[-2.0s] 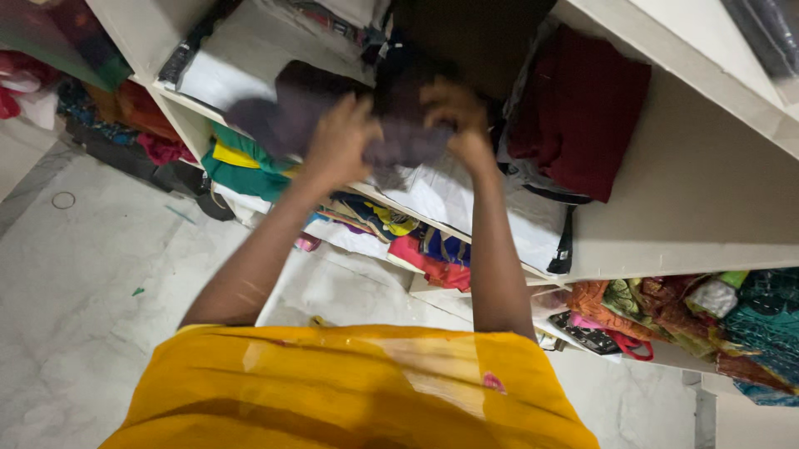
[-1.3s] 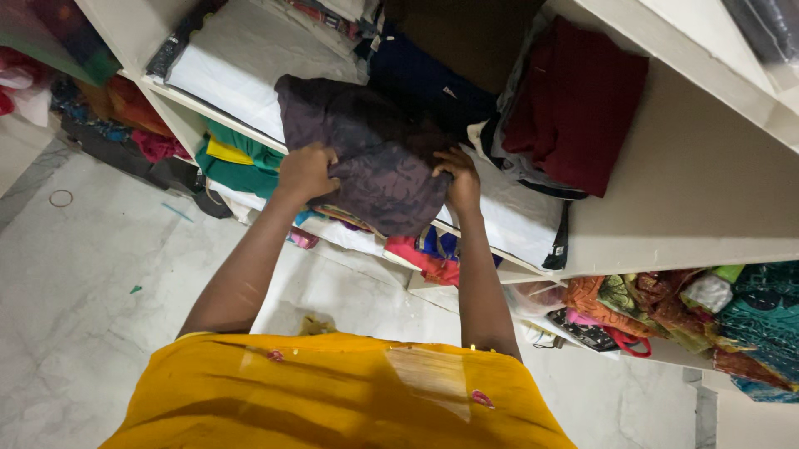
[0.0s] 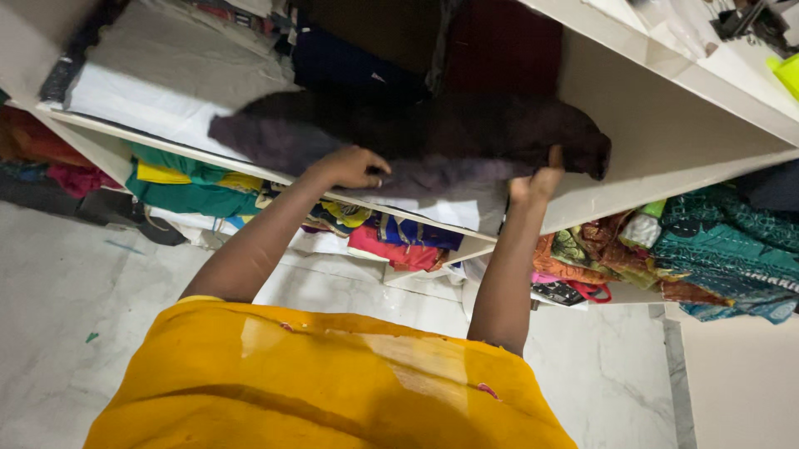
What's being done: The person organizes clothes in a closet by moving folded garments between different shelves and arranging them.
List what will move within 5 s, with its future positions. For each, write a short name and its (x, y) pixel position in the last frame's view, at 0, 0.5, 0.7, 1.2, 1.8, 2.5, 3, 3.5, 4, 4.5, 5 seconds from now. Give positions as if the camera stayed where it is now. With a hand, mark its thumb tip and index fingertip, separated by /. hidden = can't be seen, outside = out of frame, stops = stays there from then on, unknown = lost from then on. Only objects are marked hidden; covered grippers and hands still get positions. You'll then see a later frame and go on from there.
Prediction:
dark purple patterned garment: (406, 143) (432, 160) (443, 164) (446, 152) (462, 135) (435, 80) (406, 124) (417, 147) (408, 158) (380, 140) (317, 131)
left hand: (380, 180)/(388, 164) (401, 147)/(410, 101) (434, 149)/(440, 105) (435, 145)/(433, 117) (422, 115)/(413, 72) (347, 55)/(353, 46) (339, 110)/(333, 67) (331, 143)/(334, 115) (280, 145)/(278, 124) (249, 75)/(249, 67) (265, 93)/(297, 121)
right hand: (558, 143)/(548, 122) (579, 142)/(564, 123) (585, 134)/(571, 119) (609, 129)/(595, 105) (607, 80)/(607, 65) (605, 71)/(602, 49) (584, 73)/(597, 59) (583, 81)/(592, 70) (567, 81)/(574, 70) (549, 114)/(547, 106) (378, 133)/(390, 112)

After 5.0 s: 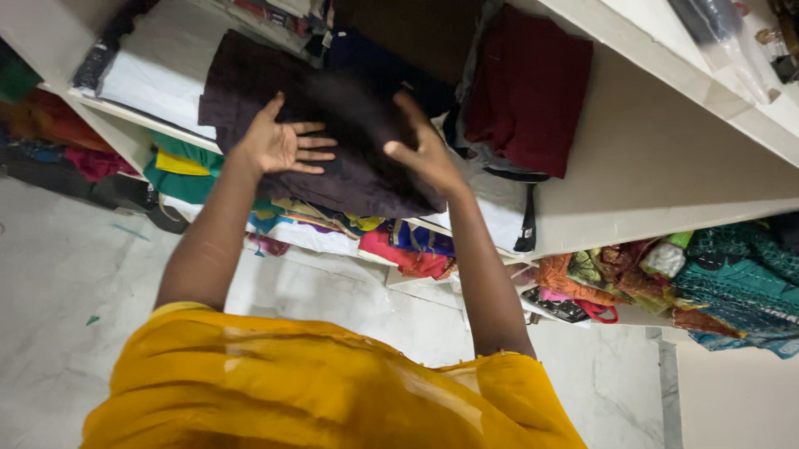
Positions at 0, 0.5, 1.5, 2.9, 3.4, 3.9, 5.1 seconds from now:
dark purple patterned garment: (337, 135) (326, 141) (355, 142) (386, 93) (377, 58) (354, 95) (347, 171)
left hand: (289, 93)/(317, 122) (307, 144)/(319, 133) (417, 163)/(425, 151) outside unknown
right hand: (398, 142)/(412, 122) (416, 164)/(429, 153) (466, 128)/(468, 110) (528, 37)/(504, 31) (495, 14)/outside (487, 83)/(497, 40) (462, 121)/(448, 123)

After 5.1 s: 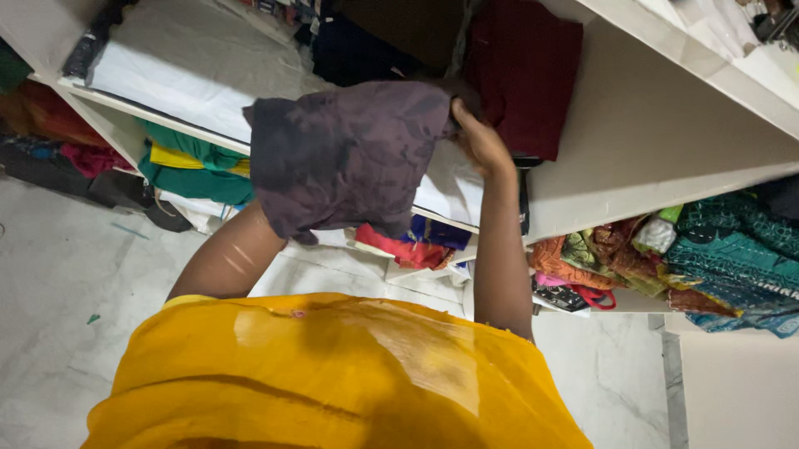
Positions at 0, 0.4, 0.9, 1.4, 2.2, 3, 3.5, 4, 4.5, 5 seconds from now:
dark purple patterned garment: (346, 156) (358, 154) (377, 146) (391, 146) (365, 141) (361, 125) (351, 124) (410, 106) (531, 86) (539, 85)
left hand: (360, 124)/(382, 141) (360, 120)/(378, 142) (336, 61)/(365, 85) (346, 108)/(346, 82) (328, 95)/(320, 79) (306, 88)/(296, 41) (323, 127)/(285, 105) (383, 53)/(396, 41) (527, 30)/(523, 15) unknown
right hand: (459, 102)/(446, 107) (460, 135)/(433, 118) (462, 111)/(444, 108) (459, 123)/(460, 116) (419, 117)/(425, 104) (429, 121)/(430, 119) (388, 139)/(404, 139) (474, 117)/(482, 111) (570, 92)/(595, 89) (598, 113)/(637, 126)

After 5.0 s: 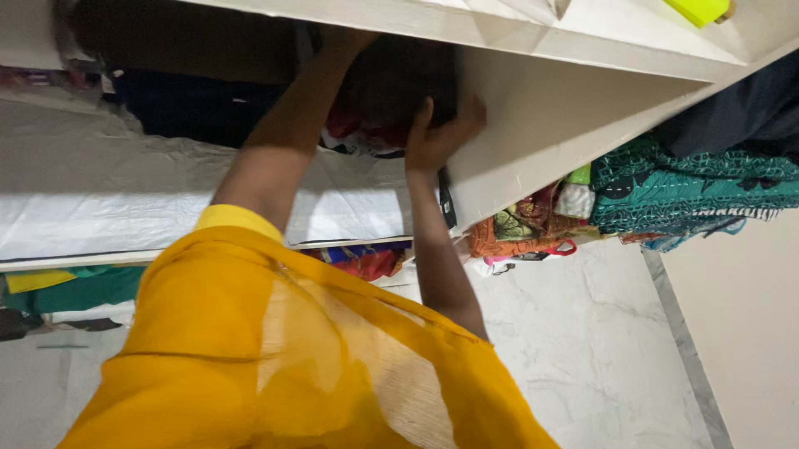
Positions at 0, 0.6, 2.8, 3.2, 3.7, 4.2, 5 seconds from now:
dark purple patterned garment: (387, 68) (394, 63) (367, 59) stops
small folded navy garment: hidden hidden outside (572, 214) (202, 232) (185, 224) (172, 217)
right hand: (430, 101)/(477, 100) (393, 107)/(413, 66) (750, 125)/(751, 100) (506, 208)/(520, 181) (206, 235)/(205, 196) (213, 198)/(231, 176) (222, 201)/(234, 181)

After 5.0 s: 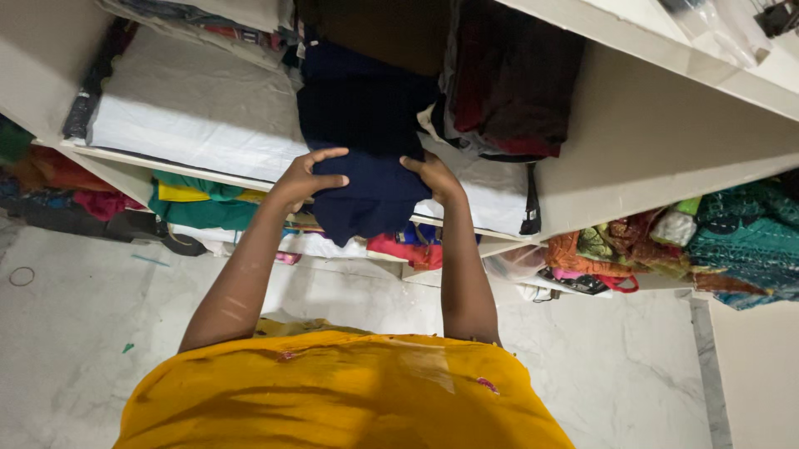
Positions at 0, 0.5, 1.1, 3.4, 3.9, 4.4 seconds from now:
small folded navy garment: (362, 162) (368, 161) (378, 140) (598, 75) (570, 91) (601, 84)
left hand: (347, 186)/(343, 150) (341, 194)/(352, 171) (322, 141)/(346, 160) (625, 51)/(607, 51) unknown
right hand: (402, 162)/(406, 149) (390, 179)/(406, 141) (404, 138)/(400, 115) (603, 87)/(637, 70) (585, 103)/(612, 84) (596, 130)/(636, 105)

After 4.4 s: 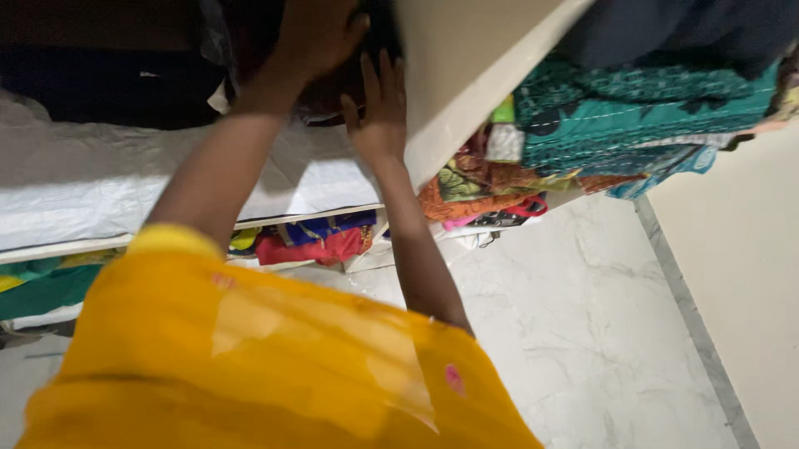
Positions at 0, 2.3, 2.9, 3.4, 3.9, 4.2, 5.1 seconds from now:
small folded navy garment: (362, 31) (293, 39) (293, 39) (293, 39) (293, 39) hidden hidden
larger folded navy garment: hidden hidden hidden outside (508, 227) (268, 161) (295, 45)

